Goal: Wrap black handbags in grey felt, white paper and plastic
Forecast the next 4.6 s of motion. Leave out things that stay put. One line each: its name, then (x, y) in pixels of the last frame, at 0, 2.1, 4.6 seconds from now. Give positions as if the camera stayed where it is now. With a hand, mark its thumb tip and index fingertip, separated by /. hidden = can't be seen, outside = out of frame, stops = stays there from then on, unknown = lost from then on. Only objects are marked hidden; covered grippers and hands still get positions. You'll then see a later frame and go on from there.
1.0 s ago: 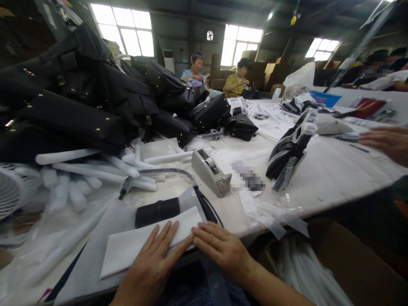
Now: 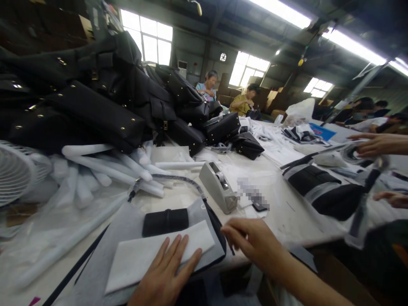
translucent plastic strip: (213, 285) (194, 189) hidden
left hand: (172, 268)/(201, 253) (181, 267)/(201, 254) (185, 274)/(203, 254)
right hand: (221, 238)/(227, 253) (190, 174)/(192, 178) unknown

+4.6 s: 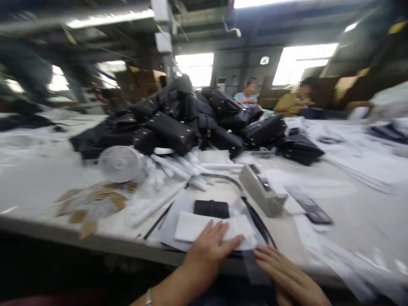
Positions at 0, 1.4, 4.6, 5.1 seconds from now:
translucent plastic strip: hidden (259, 219) hidden (267, 194)
brown cardboard hang tag: hidden hidden (122, 151) (402, 178)
left hand: (229, 250)/(244, 238) (221, 244)/(244, 233) unknown

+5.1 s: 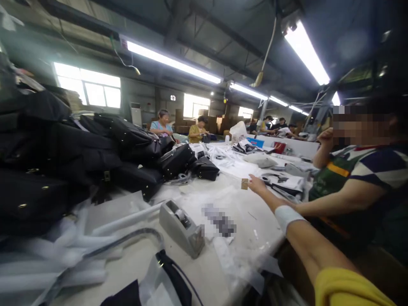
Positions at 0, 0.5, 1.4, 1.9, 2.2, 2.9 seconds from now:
translucent plastic strip: (153, 282) (153, 282) outside outside outside outside
brown cardboard hang tag: (245, 184) (246, 202) hidden hidden hidden hidden
right hand: (239, 177)/(241, 175) (210, 294)/(205, 291) outside outside outside outside

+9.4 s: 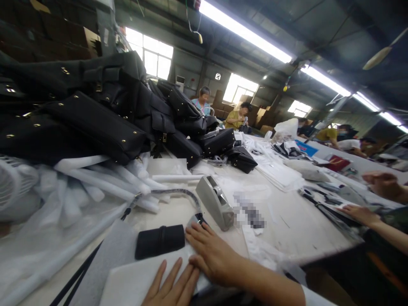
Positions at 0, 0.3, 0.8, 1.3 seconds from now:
left hand: (182, 289)/(197, 272) (165, 290)/(198, 269) (165, 289)/(198, 269) outside/(151, 287)
right hand: (189, 253)/(183, 231) (204, 272)/(195, 245) (201, 289)/(193, 258) (206, 277)/(193, 260)

